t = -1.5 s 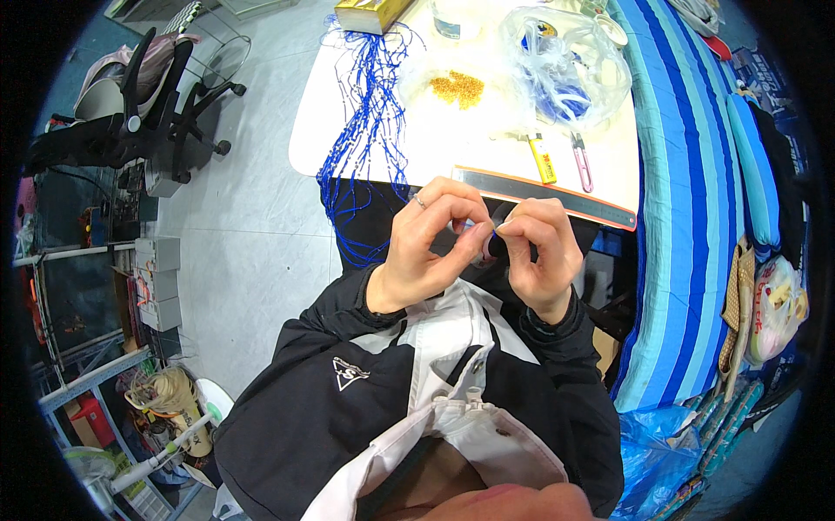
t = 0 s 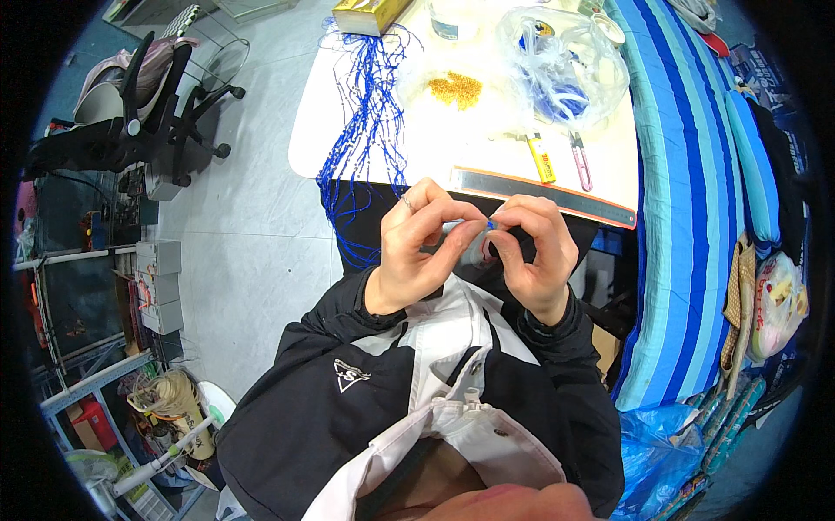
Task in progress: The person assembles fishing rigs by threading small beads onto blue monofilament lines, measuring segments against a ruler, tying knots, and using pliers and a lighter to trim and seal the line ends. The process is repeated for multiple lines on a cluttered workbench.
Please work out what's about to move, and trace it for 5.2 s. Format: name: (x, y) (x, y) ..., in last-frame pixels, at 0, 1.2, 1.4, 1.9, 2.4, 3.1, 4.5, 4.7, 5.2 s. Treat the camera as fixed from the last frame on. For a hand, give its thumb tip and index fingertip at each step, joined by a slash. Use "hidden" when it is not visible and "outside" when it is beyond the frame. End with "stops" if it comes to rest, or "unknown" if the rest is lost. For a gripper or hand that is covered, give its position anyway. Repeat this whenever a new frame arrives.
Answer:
blue beaded line: (491, 224) (494, 224) (499, 225) (496, 210) (489, 206) (514, 200) (505, 196) stops
left hand: (474, 225)/(475, 215) (478, 228)/(480, 215) (471, 222)/(482, 217) (467, 209)/(477, 201) (464, 207)/(477, 195) (481, 216)/(474, 176) (431, 186)/(437, 179) stops
right hand: (486, 230)/(500, 214) (498, 226)/(508, 220) (523, 220)/(528, 214) (494, 216)/(501, 205) (496, 212)/(495, 201) (567, 203)/(557, 201) (579, 214)/(582, 214) (585, 210)/(588, 213) (575, 211)/(580, 215)

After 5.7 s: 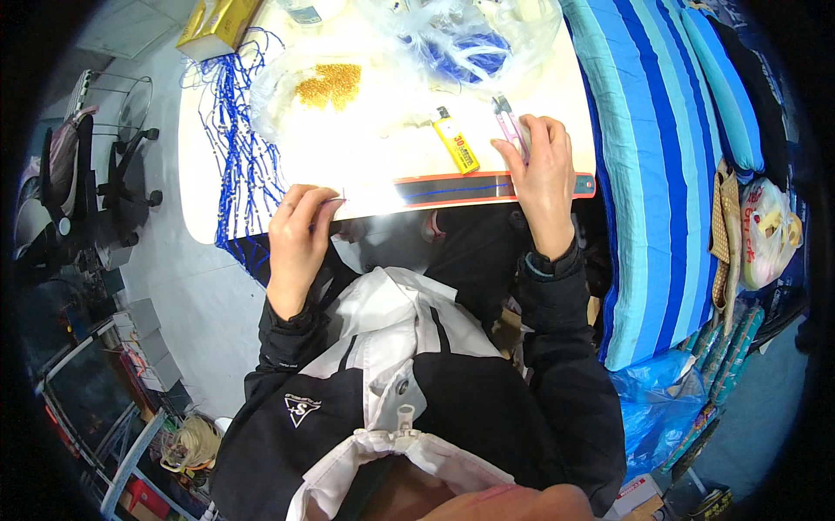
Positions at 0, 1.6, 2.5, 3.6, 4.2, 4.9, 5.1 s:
yellow lighter: (455, 142) (455, 142) (455, 142) (455, 142) (447, 123) (450, 222) (447, 222)
pink thread snips: (510, 128) (458, 238) (446, 242) (471, 220) (521, 115) stops
blue beaded line: (431, 193) (422, 230) (428, 239) (360, 203) (347, 207) (407, 222) (410, 225)
left hand: (331, 202)/(333, 196) (415, 234)/(400, 212) (421, 250)/(402, 221) (426, 246)/(424, 234) (406, 239)/(406, 231) (399, 222)/(378, 223) (392, 223)/(376, 232)
right hand: (515, 141)/(531, 126) (464, 247)/(456, 218) (443, 249)/(450, 229) (470, 224)/(473, 217) (441, 132)/(458, 117) (448, 201)/(421, 217) (458, 196)/(425, 201)

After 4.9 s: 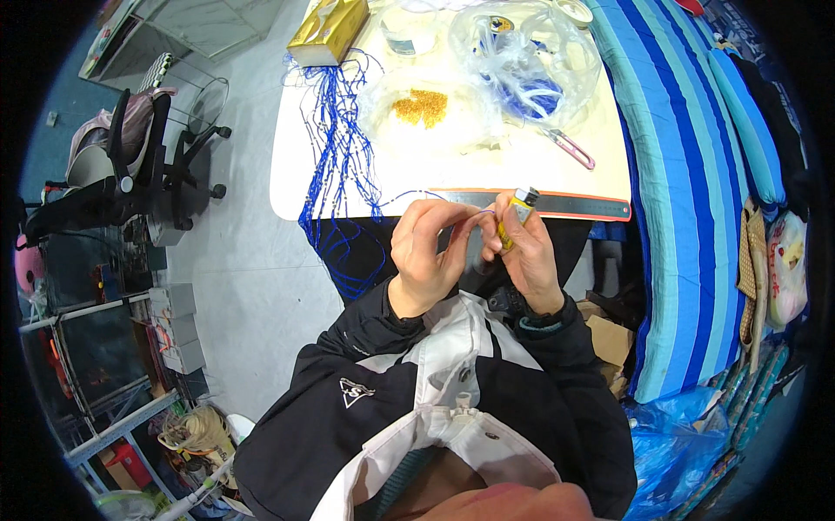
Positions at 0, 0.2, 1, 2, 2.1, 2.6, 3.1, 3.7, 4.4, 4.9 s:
yellow lighter: (515, 216) (513, 216) (499, 233) (534, 167) (522, 158) stops
blue beaded line: (483, 211) (485, 213) (482, 212) (441, 218) (433, 228) (438, 269) (371, 294) hidden hidden hidden
bundle of blue beaded lines: (339, 148) (339, 148) (339, 148) (339, 148) (339, 148) (339, 148) (339, 148) (339, 148) (358, 138) (360, 117)
left hand: (474, 214)/(462, 205) (469, 214)/(461, 210) (462, 216)/(468, 217) (426, 243)/(429, 241) (424, 264)/(417, 270) (419, 317)/(409, 308) (304, 236)/(316, 253) (325, 260)/(305, 254) (351, 143)/(330, 115) (365, 144)/(335, 111)
right hand: (514, 202)/(491, 215) (522, 198)/(495, 202) (518, 208)/(497, 249) (521, 165)/(534, 166) (518, 163)/(533, 150) (438, 249)/(430, 268) (413, 311)/(417, 309) (408, 268)/(405, 259) (402, 253)/(397, 248) (383, 235)/(358, 209)

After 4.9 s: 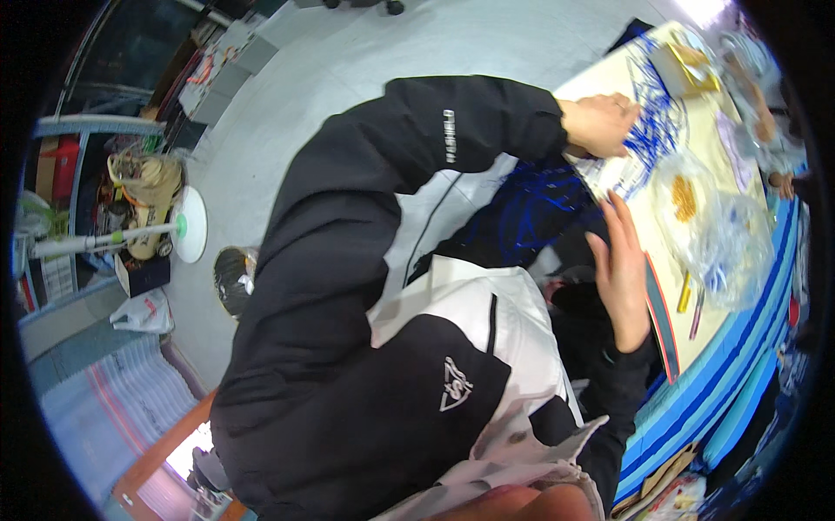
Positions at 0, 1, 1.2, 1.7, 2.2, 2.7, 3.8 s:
blue beaded line: hidden hidden hidden hidden hidden (618, 217) (625, 246)
left hand: (623, 155)/(633, 109) (621, 160)/(636, 141) (607, 174)/(627, 165) (597, 202)/(623, 195) (615, 196)/(627, 196) (618, 197)/(631, 187) (606, 167)/(613, 169)
right hand: (594, 237)/(605, 201) (605, 278)/(621, 223) (619, 273)/(618, 271) (595, 254)/(586, 249) (612, 289)/(620, 278) (623, 229)/(626, 220) (632, 302)/(619, 297)

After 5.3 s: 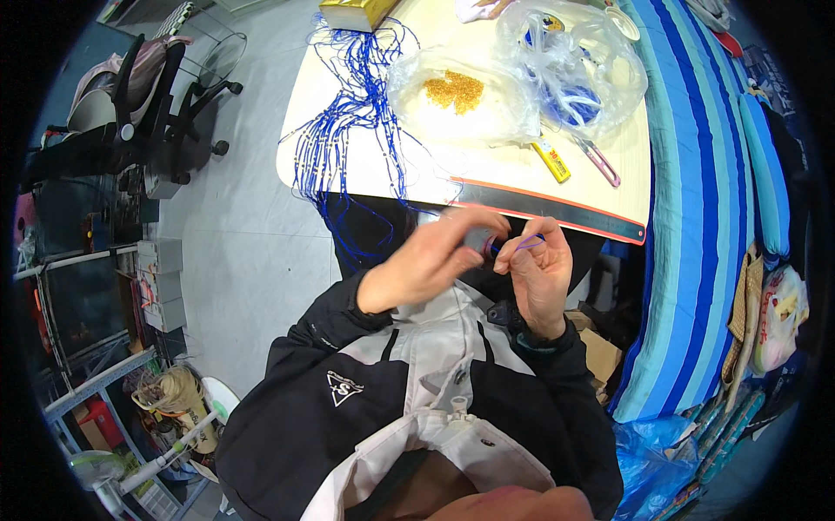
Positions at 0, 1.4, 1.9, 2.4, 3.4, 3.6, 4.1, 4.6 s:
blue beaded line: (524, 244) (476, 271) (477, 272) (489, 251) (482, 250) (483, 251) (476, 252) (472, 253)
left hand: (474, 254)/(497, 225) (482, 257)/(480, 245) (485, 259)/(482, 247) (469, 280)/(466, 265) (461, 261)/(458, 253) (458, 260)/(461, 258) (450, 252)/(451, 250) (467, 265)/(465, 241)
right hand: (518, 252)/(520, 235) (473, 270)/(470, 258) (478, 270)/(471, 259) (486, 267)/(482, 259) (473, 261)/(487, 262) stops

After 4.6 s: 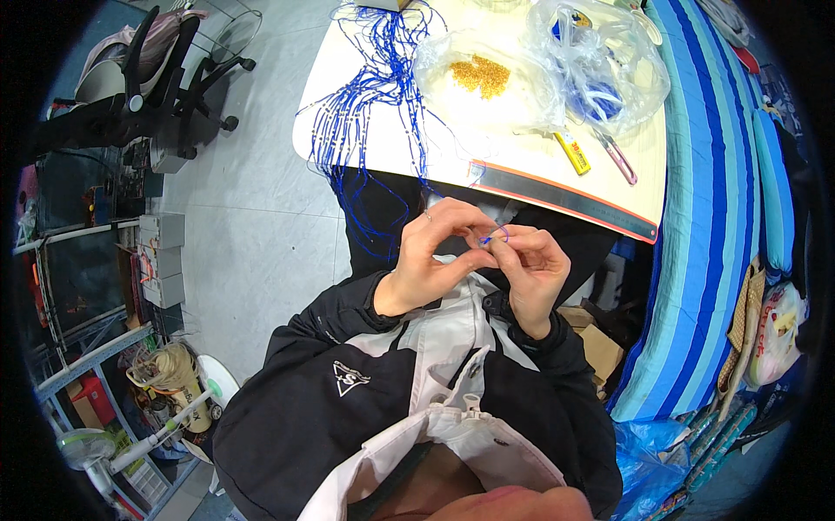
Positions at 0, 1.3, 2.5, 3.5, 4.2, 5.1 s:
blue beaded line: (492, 237) (524, 214) (530, 198) (562, 224) (536, 238) (530, 238)
left hand: (486, 249)/(486, 224) (470, 205)/(473, 195) (444, 182)/(447, 177) (549, 243)/(560, 207) (521, 231)/(526, 225) (515, 230)/(523, 225)
right hand: (495, 245)/(504, 244) (576, 229)/(579, 223) (599, 226)/(603, 219) (568, 222)/(577, 222) (536, 233)/(549, 226) (532, 233)/(545, 228)

